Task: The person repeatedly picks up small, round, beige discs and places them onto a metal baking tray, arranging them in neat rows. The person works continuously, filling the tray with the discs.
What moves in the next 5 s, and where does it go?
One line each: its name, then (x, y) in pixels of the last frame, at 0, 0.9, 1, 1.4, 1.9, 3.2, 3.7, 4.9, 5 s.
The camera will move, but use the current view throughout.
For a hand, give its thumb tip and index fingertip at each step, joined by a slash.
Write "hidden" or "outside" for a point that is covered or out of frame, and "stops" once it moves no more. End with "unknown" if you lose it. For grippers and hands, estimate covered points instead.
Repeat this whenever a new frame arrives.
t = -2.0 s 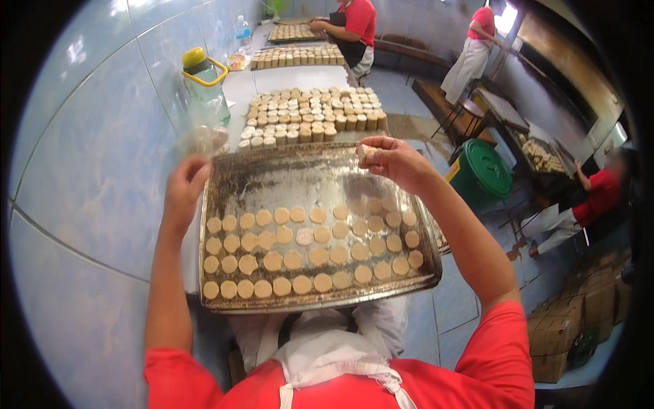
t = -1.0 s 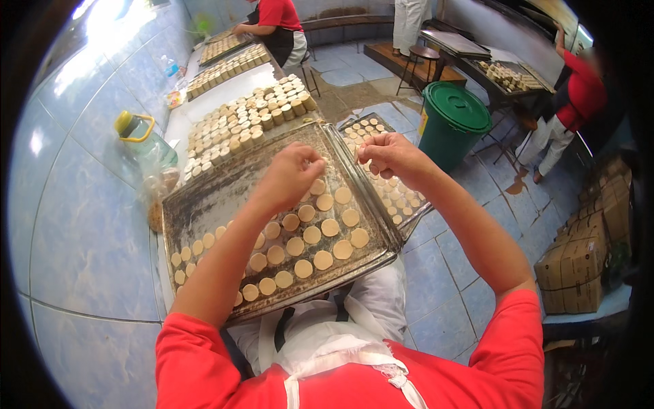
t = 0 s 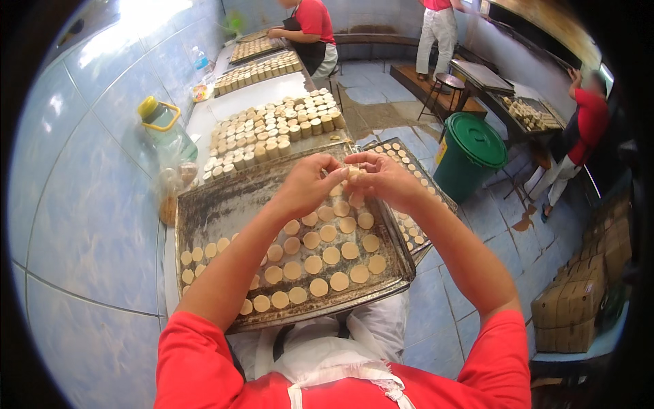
stack of beige dough discs: (355, 174) (325, 186) (323, 187) (310, 191) (293, 196) (258, 208) (243, 212) (210, 222) (206, 222)
left hand: (346, 172)/(338, 177) (316, 187)/(312, 193) (316, 189)/(310, 193) (304, 191)/(297, 193) (284, 199)/(284, 203) (251, 210)/(246, 215) (227, 218)/(219, 224) (196, 229)/(194, 230) (196, 228)/(196, 229)
right hand: (350, 174)/(345, 165) (321, 186)/(318, 180) (322, 189)/(319, 182) (310, 194)/(307, 187) (291, 198)/(295, 201) (255, 213)/(262, 217) (239, 211)/(246, 216) (204, 223)/(210, 215) (201, 224)/(208, 216)

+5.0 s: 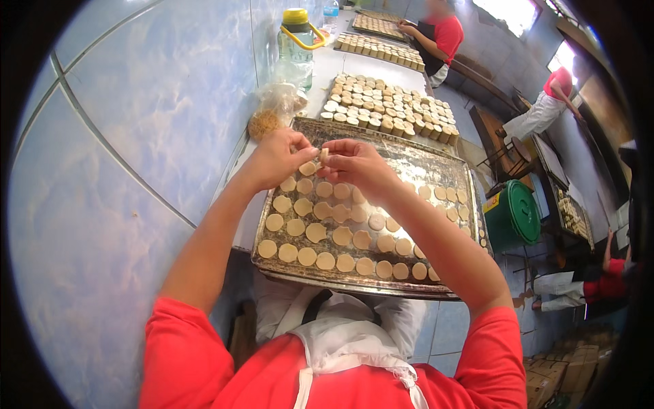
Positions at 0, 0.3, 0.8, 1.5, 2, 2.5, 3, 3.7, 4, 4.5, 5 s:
stack of beige dough discs: (326, 156) (312, 150) (311, 145) hidden hidden hidden hidden hidden hidden hidden hidden
stack of beige dough discs: hidden hidden hidden hidden hidden (406, 133) (418, 133) (409, 131) (417, 127) (369, 137) (379, 148)
left hand: (309, 155)/(302, 156) (305, 149)/(302, 154) (302, 146)/(295, 149) (305, 141)/(299, 141) (263, 138)/(262, 143) (266, 151)/(265, 157) (263, 152)/(263, 158) (265, 153)/(264, 159) (263, 138)/(265, 140) (361, 133)/(353, 137) (346, 148)/(335, 146)
right hand: (326, 155)/(326, 151) (310, 149)/(314, 152) (312, 143)/(311, 150) (341, 147)/(340, 147) (405, 130)/(410, 136) (411, 137)/(417, 154) (412, 137)/(417, 128) (405, 141)/(414, 131) (413, 128)/(412, 120) (365, 132)/(362, 130) (374, 145)/(370, 139)

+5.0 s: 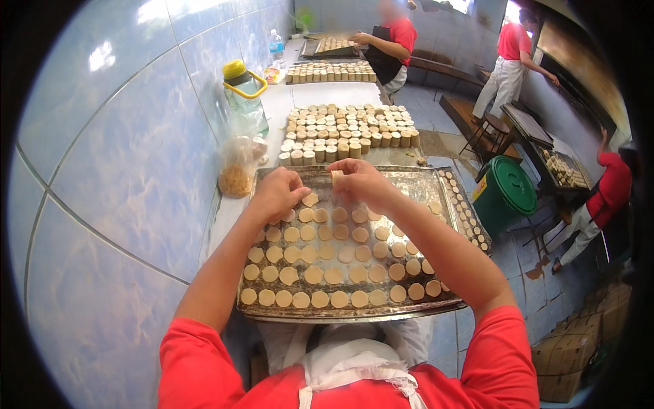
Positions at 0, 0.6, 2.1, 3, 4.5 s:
stack of beige dough discs: (337, 179) (352, 187) (382, 182) (399, 189) (439, 179)
left hand: (307, 187)/(298, 188) (347, 185)/(338, 191) (375, 180)/(370, 187) (396, 186)/(389, 190) (434, 176)/(428, 176)
right hand: (330, 178)/(328, 172) (350, 188)/(348, 184) (383, 181)/(380, 185) (400, 187)/(398, 194) (436, 176)/(431, 167)

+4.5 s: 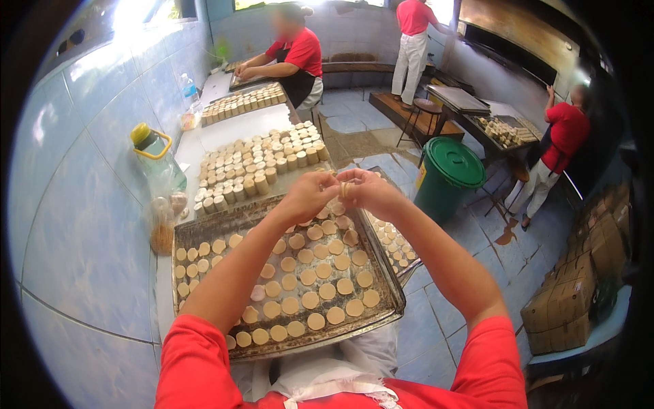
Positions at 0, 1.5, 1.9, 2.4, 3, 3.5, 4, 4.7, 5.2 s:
stack of beige dough discs: (346, 190) (328, 191) (306, 196) (302, 200) (271, 206) (262, 209) hidden hidden hidden
stack of beige dough discs: hidden hidden hidden hidden hidden (260, 185) (260, 185) (286, 174) (290, 163)
left hand: (338, 189)/(334, 190) (309, 191)/(299, 194) (298, 195)/(294, 200) (285, 202)/(279, 207) (264, 207)/(259, 211) (244, 217)/(237, 221) (175, 228)/(173, 240) (174, 269)/(174, 270) (177, 269)/(176, 267)
right hand: (340, 189)/(337, 180) (327, 190)/(322, 186) (303, 194)/(310, 192) (299, 196)/(302, 199) (272, 202)/(274, 208) (259, 204)/(260, 208) (280, 178)/(283, 168) (288, 182)/(284, 168) (287, 171)/(287, 161)

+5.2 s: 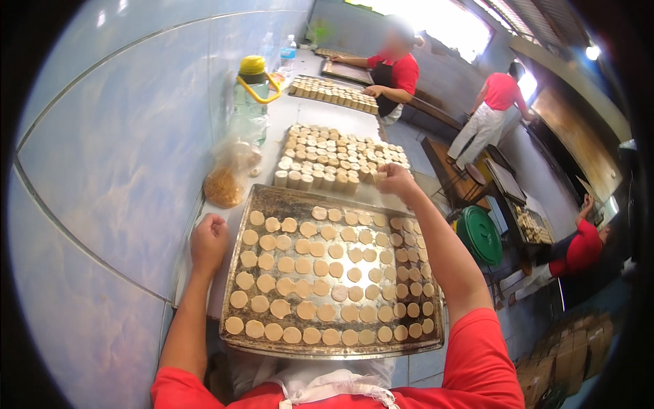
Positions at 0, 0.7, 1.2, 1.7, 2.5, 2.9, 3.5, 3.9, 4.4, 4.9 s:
metal baking tray with rows of discs: (335, 270) (335, 270) (335, 270) (335, 270) (335, 270) (335, 270) (334, 263) (360, 255) (429, 240) (504, 247)
stack of beige dough discs: (380, 178) (315, 191) (318, 192) (313, 201) (290, 192) (379, 244) (426, 296) (451, 323) (474, 350) (499, 324)
left hand: (222, 226)/(220, 223) (306, 190)/(302, 191) (306, 194)/(297, 197) (281, 192)/(269, 197) (280, 192)/(276, 196) (234, 206)/(228, 209) (211, 278)/(213, 276) (207, 266)/(212, 267) (333, 161)/(333, 184) (347, 308)/(342, 295)
right hand: (375, 184)/(375, 174) (315, 191)/(313, 184) (316, 198)/(313, 188) (309, 203)/(308, 197) (286, 198)/(283, 188) (374, 253)/(372, 246) (437, 323)/(434, 319) (463, 333)/(449, 327) (487, 334)/(470, 320) (508, 313)/(501, 299)

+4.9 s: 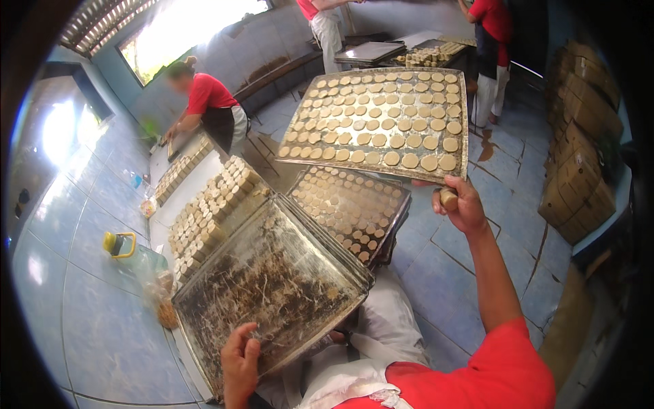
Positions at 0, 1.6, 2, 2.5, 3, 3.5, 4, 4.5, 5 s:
metal baking tray with rows of discs: (380, 121) (335, 214) stops
stack of beige dough discs: (449, 198) (361, 234) (323, 283) (373, 269) (354, 281) (354, 285) (359, 280) (342, 301) (325, 319)
beige dough disc: hidden hidden hidden hidden (348, 282) (344, 288) (339, 294) stops
left hand: (254, 338)/(253, 327) (314, 357)/(290, 324) (305, 304)/(300, 300) (319, 292)/(315, 293) (323, 302)/(318, 305) (329, 305)/(328, 302) (318, 313)/(308, 306) (321, 313)/(318, 310) (303, 331)/(302, 333)
right hand: (449, 175)/(428, 170) (359, 233)/(351, 220) (318, 295)/(309, 275) (365, 279)/(355, 262) (357, 290)/(357, 283) (342, 290)/(344, 288) (349, 291)/(340, 280) (333, 311)/(337, 300) (318, 328)/(318, 324)

